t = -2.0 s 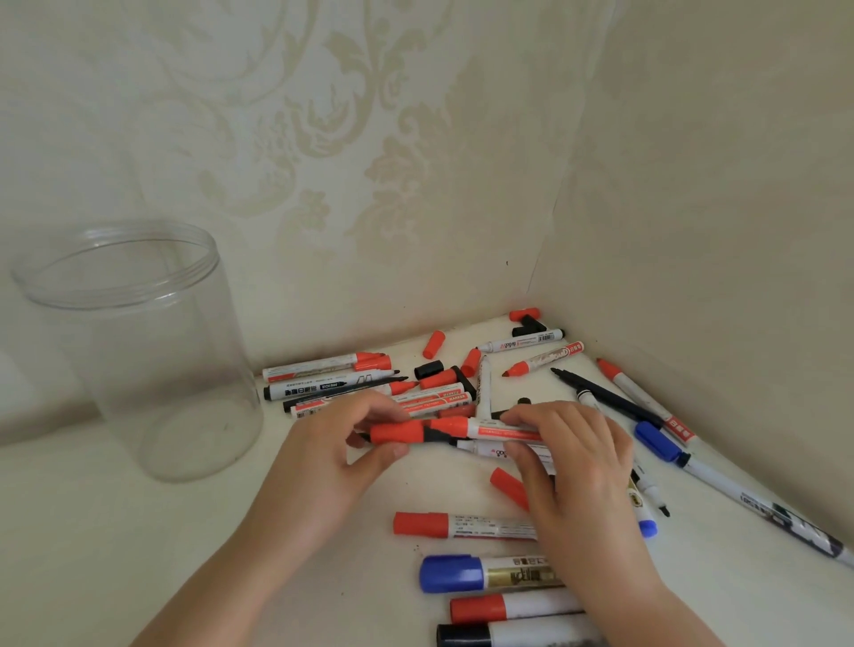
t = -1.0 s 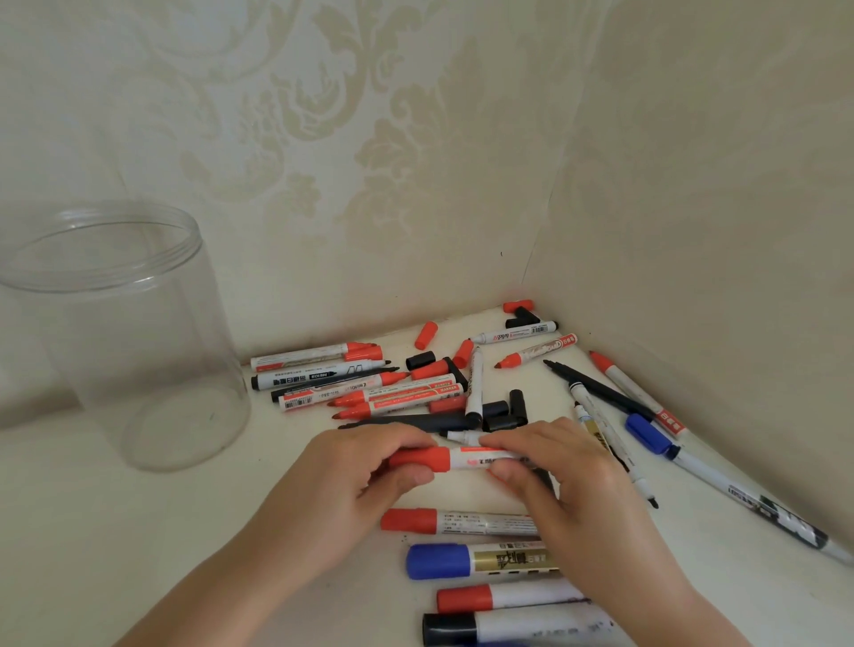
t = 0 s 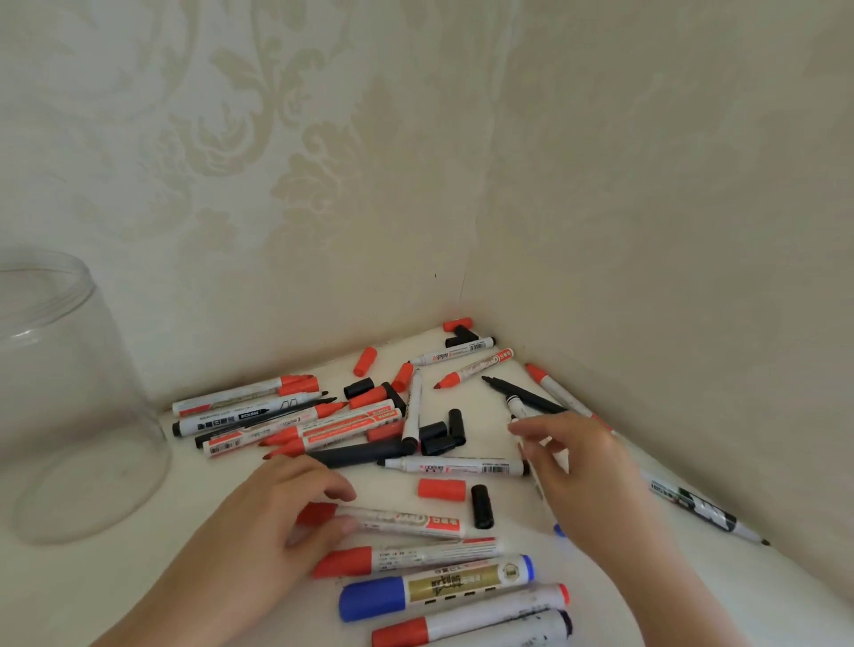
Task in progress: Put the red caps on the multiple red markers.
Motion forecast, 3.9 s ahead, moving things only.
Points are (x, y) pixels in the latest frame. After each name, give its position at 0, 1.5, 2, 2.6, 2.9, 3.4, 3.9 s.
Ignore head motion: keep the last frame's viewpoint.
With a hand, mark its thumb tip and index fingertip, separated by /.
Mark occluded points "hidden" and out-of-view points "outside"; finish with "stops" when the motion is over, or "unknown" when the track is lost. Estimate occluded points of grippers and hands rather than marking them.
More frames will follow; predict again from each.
red marker cap: (442, 490) (292, 461) (251, 421) (299, 445) (328, 470) (366, 501) (359, 464)
red marker with white barrel: (331, 422) (331, 422) (323, 423) (430, 441) (443, 462) (430, 495) (422, 471)
left hand: (374, 525)/(362, 516) (308, 476)/(318, 460) (276, 426)/(270, 409) (329, 456)/(324, 422) (350, 495)/(352, 444) (374, 521)/(400, 485) (371, 472)/(389, 441)
right hand: (530, 437)/(501, 423) (410, 454)/(383, 435) (355, 410)/(349, 408) (451, 449)/(434, 428) (468, 473)/(449, 450) (448, 496)/(428, 479) (443, 484)/(416, 458)

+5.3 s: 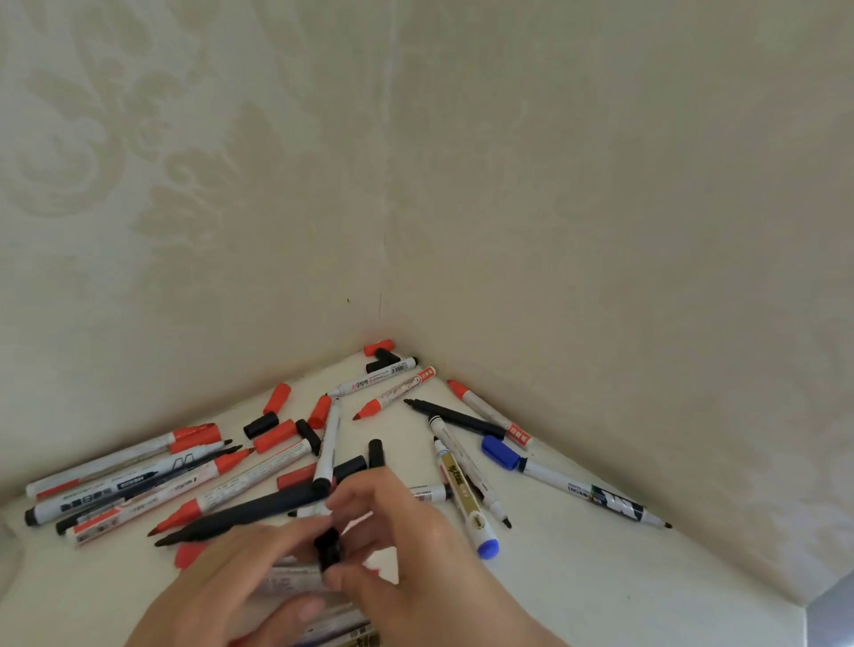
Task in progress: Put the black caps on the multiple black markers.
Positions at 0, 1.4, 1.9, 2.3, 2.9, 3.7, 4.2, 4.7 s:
black marker cap: (328, 548) (240, 522) (238, 530) (244, 538) (234, 533) (242, 530) (235, 557) (241, 573)
black marker with white barrel: (424, 494) (350, 506) (341, 511) (346, 512) (347, 511) (340, 517) (310, 552) (315, 564)
left hand: (322, 580)/(333, 497) (253, 540)/(247, 513) (253, 546)/(245, 510) (263, 552)/(253, 515) (254, 543)/(244, 504) (240, 566)/(232, 515) (278, 561)/(294, 513) (295, 590)/(300, 538)
right hand: (325, 557)/(325, 509) (395, 504)/(362, 488) (402, 503)/(365, 488) (407, 504)/(368, 487) (403, 503)/(373, 479) (404, 507)/(368, 490) (383, 526)/(348, 504) (372, 541)/(360, 486)

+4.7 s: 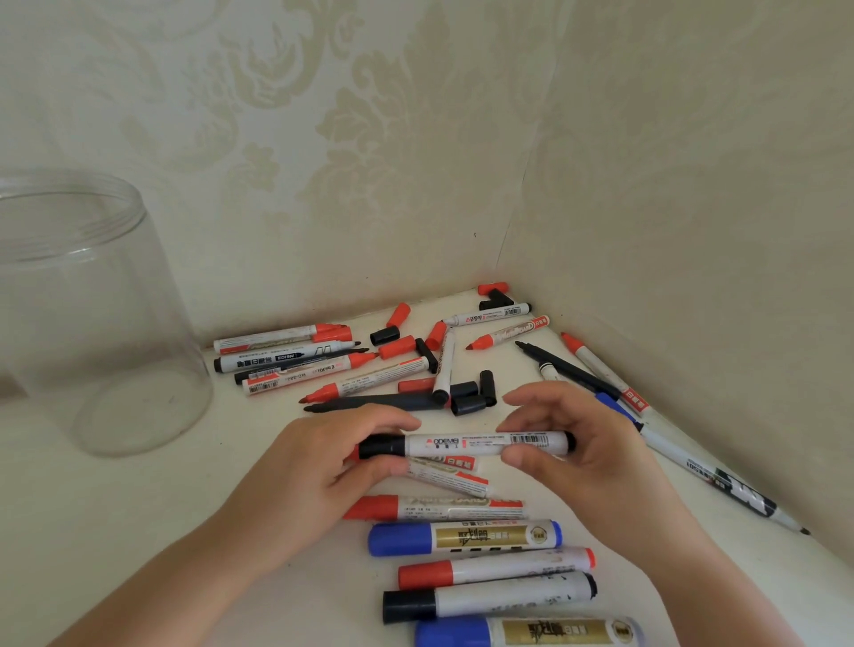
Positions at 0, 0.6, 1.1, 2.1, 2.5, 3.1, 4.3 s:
black marker cap: (382, 446) (384, 433) (372, 429) (350, 420) stops
black marker with white barrel: (480, 443) (468, 439) (444, 436) (528, 430) stops
blue marker cap: (612, 406) (612, 406) (612, 406) (599, 407) (646, 379) (615, 371) (588, 415)
blue marker with gold label: (574, 445) (574, 445) (574, 445) (574, 445) (558, 433) (521, 390) (526, 416)
left hand: (431, 469)/(436, 430) (406, 448)/(428, 417) (384, 421)/(406, 408) (598, 409)/(571, 400) (583, 419)/(548, 399) (544, 406)/(561, 374) (563, 425)/(568, 398)
right hand: (496, 451)/(498, 398) (477, 444)/(480, 421) (645, 383)/(634, 375) (605, 401)/(599, 380) (659, 376)/(672, 337) (634, 356)/(628, 343) (608, 374)/(573, 405)

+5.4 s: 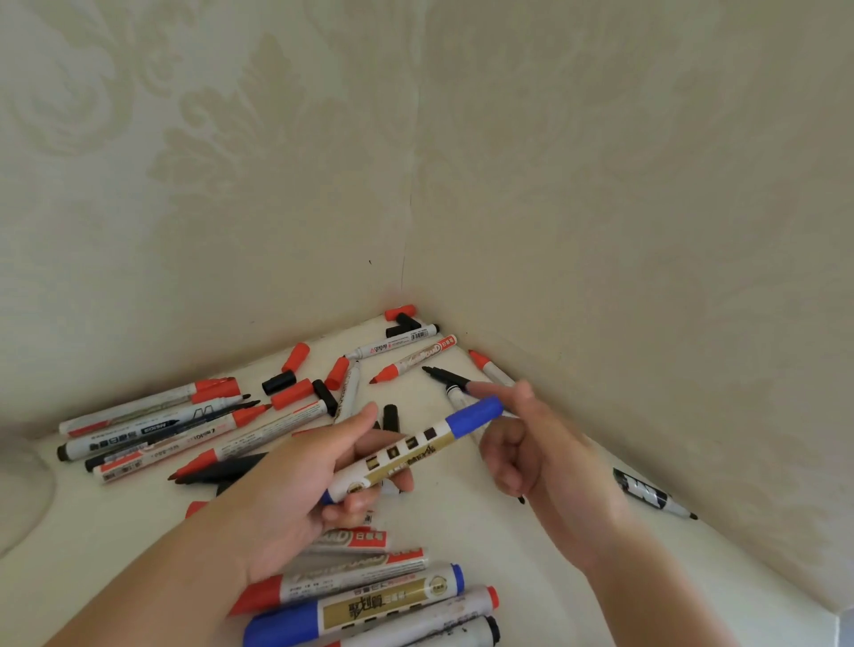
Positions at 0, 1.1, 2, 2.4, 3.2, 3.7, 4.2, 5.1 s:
blue marker cap: (474, 416) (458, 531) stops
blue marker with gold label: (394, 456) (433, 461) stops
black marker cap: hidden (391, 421) (391, 421) (391, 421) (391, 426) (390, 417) (390, 392) (420, 453)
white Deli marker with black tip: (459, 398) (459, 398) (493, 392) (527, 371) (489, 427) (492, 422) (499, 412) (532, 391)
left hand: (388, 415)/(430, 456) (386, 434)/(414, 433) (415, 458)/(430, 458) (379, 422)/(408, 423) (401, 426)/(409, 383) (407, 415)/(424, 388) (414, 412)/(411, 377) (447, 475)/(451, 406)
right hand: (511, 383)/(464, 395) (609, 378)/(583, 379) (498, 414)/(494, 400) (505, 399)/(509, 375) (490, 427)/(483, 380) (489, 422)/(489, 374) (495, 421)/(484, 370) (519, 408)/(517, 381)

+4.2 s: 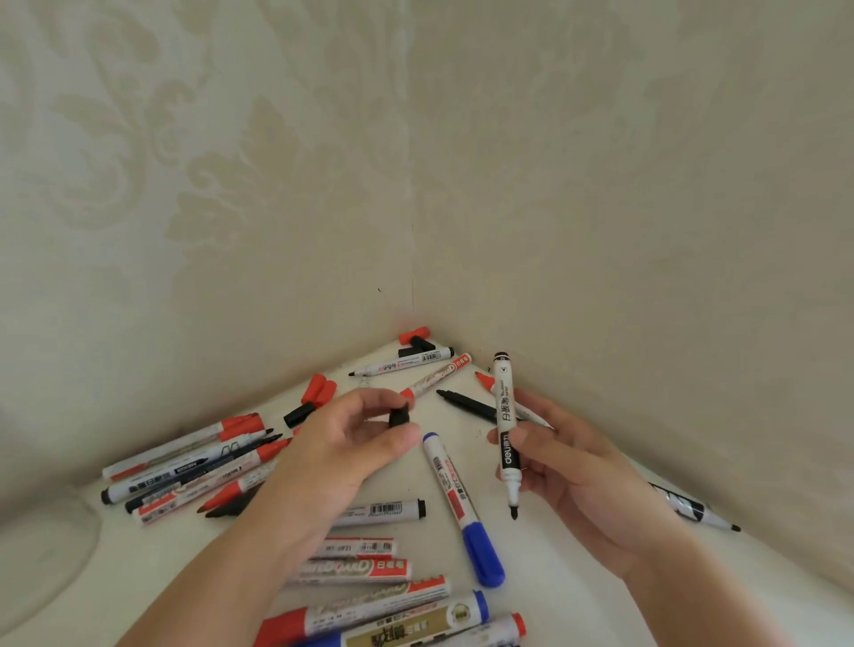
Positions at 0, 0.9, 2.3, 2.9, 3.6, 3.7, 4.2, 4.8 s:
black marker cap: (399, 418) (434, 477) (467, 484) (513, 582) stops
white Deli marker with black tip: (507, 431) (516, 413) (491, 462) (504, 482) (435, 505) stops
black marker cap: hidden hidden (381, 454) (381, 454) (381, 454) (381, 454) (398, 466) (404, 452)
white marker with black and green label: (678, 503) (678, 503) (678, 503) (678, 503) (588, 413) (561, 419) (544, 423) (545, 428)
left hand: (421, 436)/(417, 402) (459, 498)/(457, 428) (485, 509)/(459, 501) (424, 460)/(431, 453) (352, 424)/(370, 418) (369, 432)/(379, 411) (417, 473)/(422, 453) (437, 467)/(445, 432)
right hand: (506, 440)/(493, 388) (526, 425)/(523, 398) (525, 415)/(514, 454) (485, 463)/(498, 444) (600, 374)/(587, 377) (578, 382)/(565, 395) (561, 404)/(551, 410) (540, 406)/(518, 430)

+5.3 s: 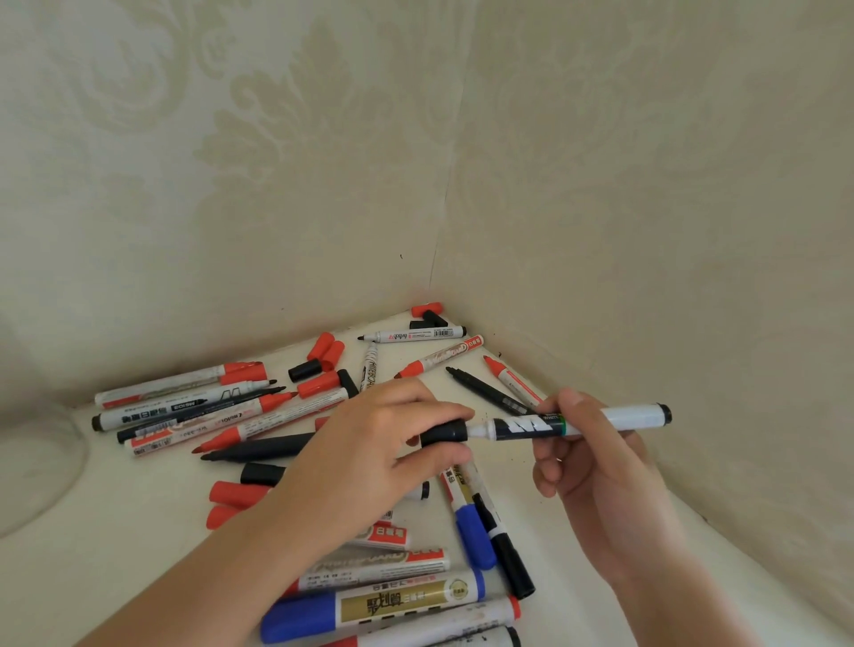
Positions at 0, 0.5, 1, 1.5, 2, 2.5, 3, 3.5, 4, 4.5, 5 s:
black marker cap: (443, 432) (475, 456) (487, 500) (534, 567) stops
white marker with black and green label: (571, 423) (558, 438) (567, 429) (488, 483) stops
black marker cap: (391, 404) (391, 404) (391, 404) (391, 404) (398, 402) (414, 397) (413, 398) (440, 416) (453, 417) (599, 496) (556, 529)
all-black marker: (491, 394) (491, 394) (491, 394) (491, 394) (488, 403) (526, 373) (530, 402) (523, 417) (529, 422) (594, 415) (515, 463)
left hand: (478, 448)/(484, 407) (498, 448)/(439, 479) (479, 456)/(464, 443) (372, 393)/(376, 382) (405, 391)/(401, 366) (437, 405)/(434, 385) (439, 412)/(433, 387) (471, 432)/(469, 413) (471, 426)/(465, 420) (404, 379)/(415, 381) (310, 361)/(342, 376)
right hand: (570, 403)/(534, 418) (534, 409)/(507, 443) (525, 395)/(530, 449) (530, 413)/(520, 412) (504, 406)/(512, 406) (551, 400)/(546, 383) (571, 383)/(550, 395) (556, 397)/(511, 404) (543, 398)/(511, 420) (566, 388)/(573, 431) (544, 427)/(548, 396)

